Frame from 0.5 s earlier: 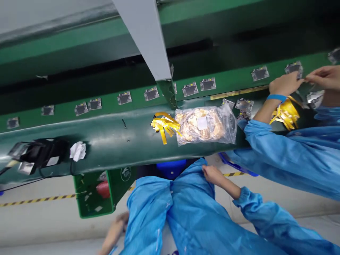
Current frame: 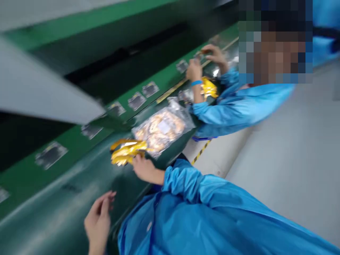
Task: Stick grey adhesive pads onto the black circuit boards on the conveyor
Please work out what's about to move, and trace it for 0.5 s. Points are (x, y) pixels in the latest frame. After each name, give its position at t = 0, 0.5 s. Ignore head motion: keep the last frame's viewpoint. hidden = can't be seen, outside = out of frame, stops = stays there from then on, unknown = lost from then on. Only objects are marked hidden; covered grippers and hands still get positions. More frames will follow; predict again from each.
bunch of yellow adhesive strips: (128, 152) (135, 146)

